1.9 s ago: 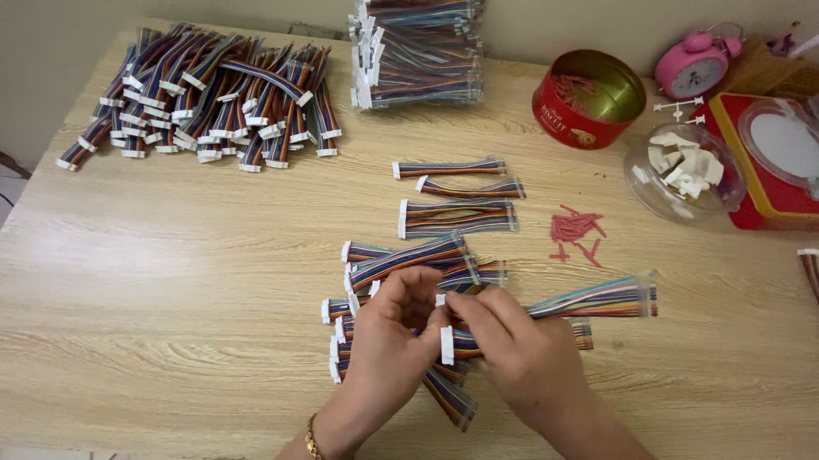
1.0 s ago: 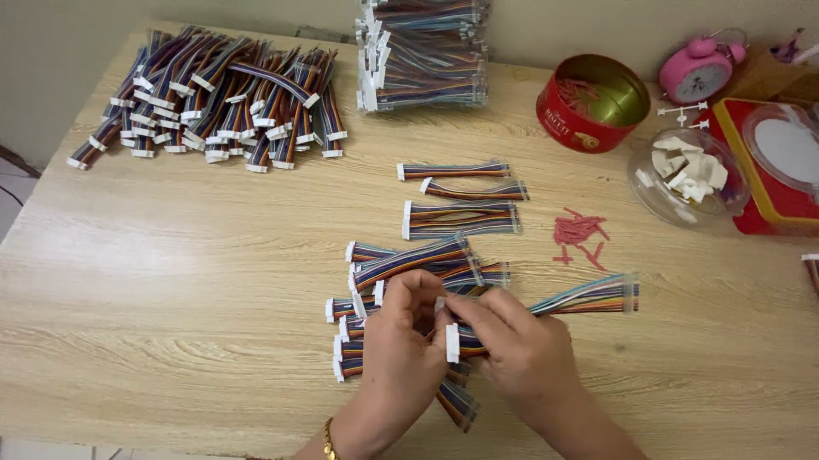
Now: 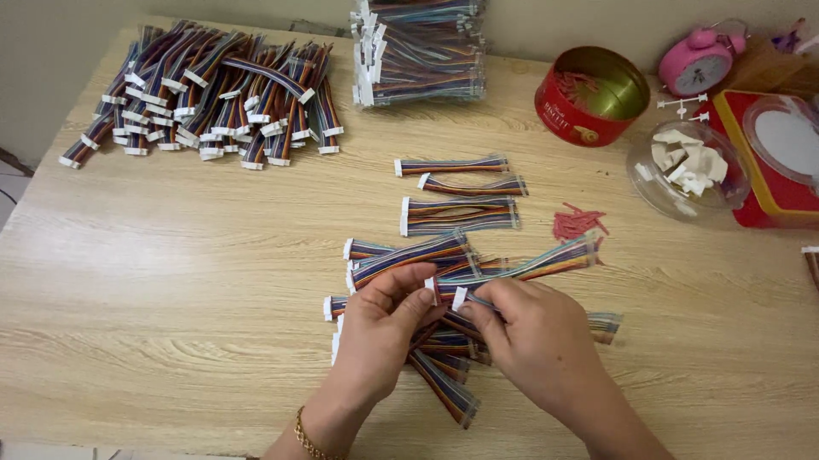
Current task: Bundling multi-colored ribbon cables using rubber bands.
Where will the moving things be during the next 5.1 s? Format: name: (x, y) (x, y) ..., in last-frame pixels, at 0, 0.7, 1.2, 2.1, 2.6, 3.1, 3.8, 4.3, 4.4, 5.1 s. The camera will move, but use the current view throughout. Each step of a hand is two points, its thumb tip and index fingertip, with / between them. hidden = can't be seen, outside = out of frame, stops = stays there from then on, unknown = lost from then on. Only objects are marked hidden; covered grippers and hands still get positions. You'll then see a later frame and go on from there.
multi-colored ribbon cable with white connector: (514, 272) (528, 285) (503, 268) (505, 277) (500, 280) (509, 280) (497, 287) stops
multi-colored ribbon cable with wide white connector: (537, 314) (534, 317) (554, 328) (536, 317) (529, 317) (534, 318) (528, 327) (531, 320) stops
small red strip: (438, 291) (437, 285) (437, 280) (445, 304) (437, 301) (441, 304) stops
left hand: (427, 291)/(433, 271) (446, 316)/(456, 295) (423, 282)/(423, 253) (438, 310)/(445, 289) (427, 304)/(436, 285) (431, 305)/(441, 287) (438, 322)/(448, 307) (426, 303)/(436, 289) stops
right hand: (466, 311)/(480, 306) (457, 315)/(478, 318) (497, 312)/(504, 302) (457, 317)/(486, 321) (451, 315)/(476, 315) (455, 315)/(484, 318) (454, 328)/(482, 330) (458, 312)/(482, 315) (458, 311)/(478, 312) (459, 314)/(476, 310)

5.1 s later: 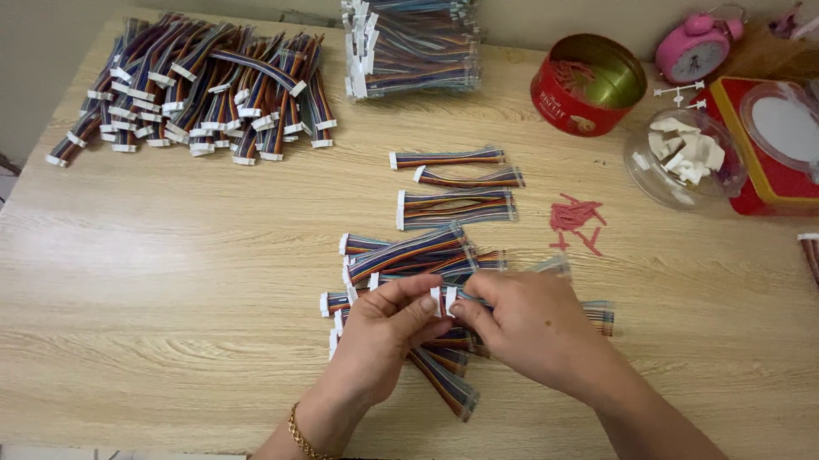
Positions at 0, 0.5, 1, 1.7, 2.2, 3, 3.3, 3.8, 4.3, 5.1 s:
multi-colored ribbon cable with white connector: (502, 281) (502, 282) (501, 286) (512, 282) (507, 281) (503, 276) (502, 275) (492, 260) (503, 269) (451, 299)
multi-colored ribbon cable with wide white connector: (531, 310) (523, 318) (525, 317) (592, 321) (495, 326) (492, 339) (498, 328) (499, 316) (533, 310) (537, 310)
small red strip: (443, 302) (441, 302) (439, 302) (437, 299) (442, 299) (439, 301) (438, 299) (428, 283) (435, 297) hidden
left hand: (428, 300)/(437, 284) (437, 307)/(445, 293) (423, 299)/(433, 286) (420, 295)/(431, 279) (424, 297)/(432, 283) (426, 301)/(429, 282) (424, 300)/(428, 280) (414, 283)/(418, 266) (422, 297)/(431, 279) (400, 299)/(400, 274)
right hand: (459, 308)/(476, 303) (453, 317)/(480, 318) (456, 309)/(476, 306) (539, 330)/(546, 292) (481, 340)/(460, 297) (472, 334)/(450, 306) (468, 348)/(446, 305) (459, 354)/(473, 277) (458, 318)/(471, 307) (495, 307)/(500, 302)

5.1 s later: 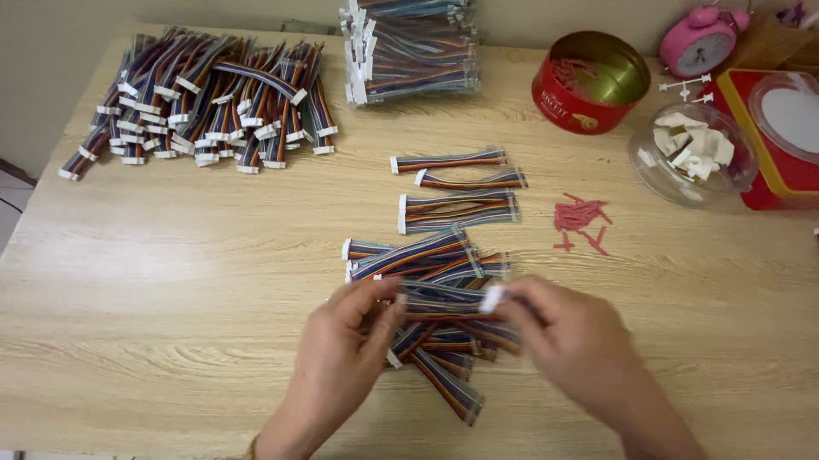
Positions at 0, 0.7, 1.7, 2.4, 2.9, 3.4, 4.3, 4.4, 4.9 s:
multi-colored ribbon cable with white connector: (454, 304) (476, 301) (454, 309) stops
multi-colored ribbon cable with wide white connector: (537, 316) (524, 309) (590, 224) (572, 280) (510, 316) (501, 306) (508, 302) (580, 294) (613, 423)
multi-colored ribbon cable with white connector: (458, 221) (458, 221) (457, 218) (423, 226) (453, 278) (465, 269) (489, 281) (481, 274) (505, 326)
left hand: (400, 306)/(401, 281) (480, 298)/(477, 286) (409, 215)/(388, 209) (386, 240)/(385, 227) (411, 296)/(420, 278) (405, 290)/(410, 272) (417, 292)/(413, 270) (408, 288)/(404, 268) (421, 267)/(422, 249)
right hand: (495, 313)/(500, 308) (494, 307)/(489, 316) (568, 224)/(582, 223) (540, 275)/(529, 256) (482, 308)/(474, 302) (464, 308)/(470, 270) (490, 314)/(483, 242) (541, 290)/(559, 229) (551, 375)/(557, 368)

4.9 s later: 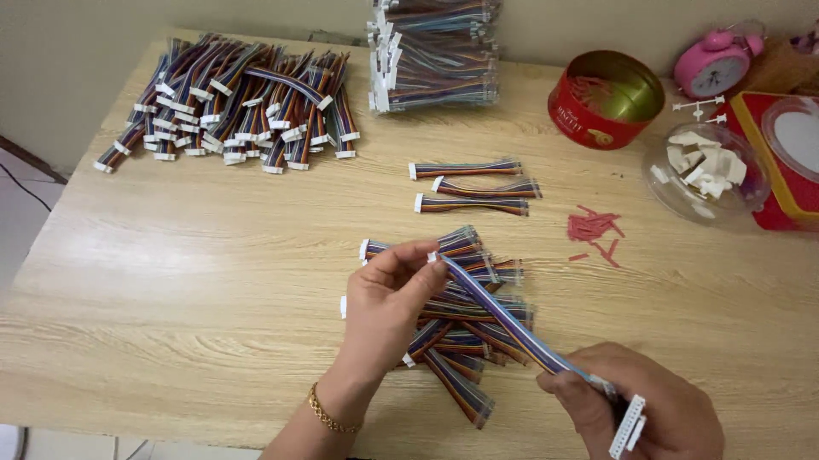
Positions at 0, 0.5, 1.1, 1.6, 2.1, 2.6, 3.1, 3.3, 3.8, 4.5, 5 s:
multi-colored ribbon cable with wide white connector: (621, 415) (576, 392) (498, 319) (500, 328) (527, 337) (526, 349) (518, 340) (517, 341) (517, 339) (508, 344) (532, 331)
multi-colored ribbon cable with white connector: (514, 326) (512, 259) (534, 284) (545, 292) (561, 310) (567, 316) (556, 308) (555, 308) (553, 306) (560, 293) (508, 276)
small red strip: hidden hidden hidden hidden hidden hidden hidden hidden hidden (464, 311) (502, 296)
left hand: (437, 265)/(437, 248) (426, 268)/(427, 254) (445, 294)/(438, 267) (448, 299)/(451, 283) (456, 304)/(463, 288) (465, 307)/(463, 296) (460, 301)/(463, 301) (459, 301)/(462, 301) (453, 301)/(460, 292) (450, 299)/(458, 284) (447, 297)/(450, 278)
right hand: (562, 368)/(567, 362) (528, 336)/(580, 314) (479, 322)/(456, 276) (487, 335)/(463, 279) (477, 352)/(469, 290) (495, 347)/(467, 297) (494, 350)/(463, 293) (491, 346)/(466, 289) (485, 346)/(463, 288) (486, 344)/(464, 297) (519, 287)/(508, 284)

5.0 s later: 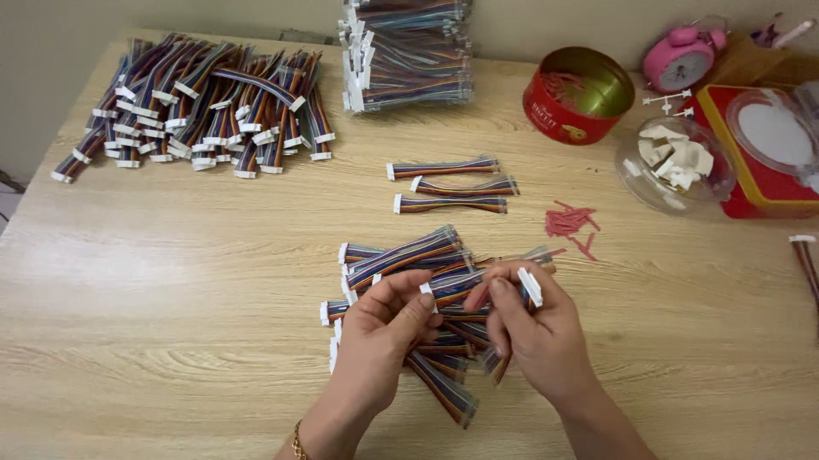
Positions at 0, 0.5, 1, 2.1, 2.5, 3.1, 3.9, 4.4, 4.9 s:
multi-colored ribbon cable with wide white connector: (512, 330) (505, 335) (511, 325) (481, 322) (479, 322) (479, 323) (493, 320) (487, 316) (513, 322)
small red strip: (481, 295) (467, 295) (461, 295) (434, 305) (432, 298) (435, 302) (440, 307) hidden hidden
right hand: (498, 286)/(487, 284) (474, 311)/(469, 274) (462, 325)/(461, 275) (465, 338)/(434, 287) (459, 339)/(434, 283) (456, 338)/(437, 287) (456, 337)/(442, 290) (460, 338)/(440, 287) (460, 331)/(464, 314)

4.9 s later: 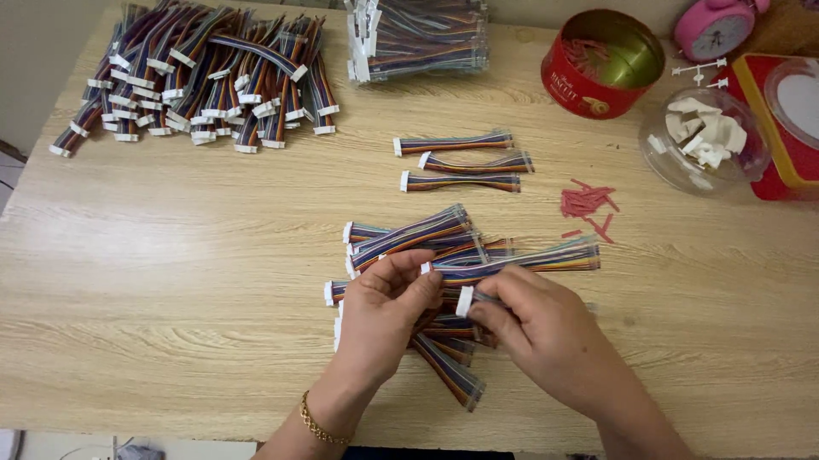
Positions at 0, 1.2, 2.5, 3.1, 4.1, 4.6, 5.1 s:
multi-colored ribbon cable with wide white connector: (527, 308) (542, 307) (536, 301) (631, 242) (594, 236) (566, 295) (528, 321)
multi-colored ribbon cable with white connector: (512, 264) (507, 282) (490, 278) (459, 289) stops
multi-colored ribbon cable with white connector: (461, 181) (461, 181) (461, 181) (461, 181) (457, 205) (468, 183) (485, 264)
small red strip: (571, 234) (571, 234) (571, 234) (571, 234) hidden hidden (491, 263)
left hand: (433, 276)/(433, 259) (446, 307)/(455, 287) (449, 308)/(457, 292) (390, 273)/(384, 248) (400, 177)/(393, 173) (390, 210)/(400, 204) (420, 268)/(431, 252)
right hand: (471, 317)/(476, 298) (473, 314)/(486, 309) (470, 312)/(483, 309) (592, 251)/(607, 239) (572, 239)/(571, 219) (542, 247)/(523, 250) (498, 270)/(486, 260)

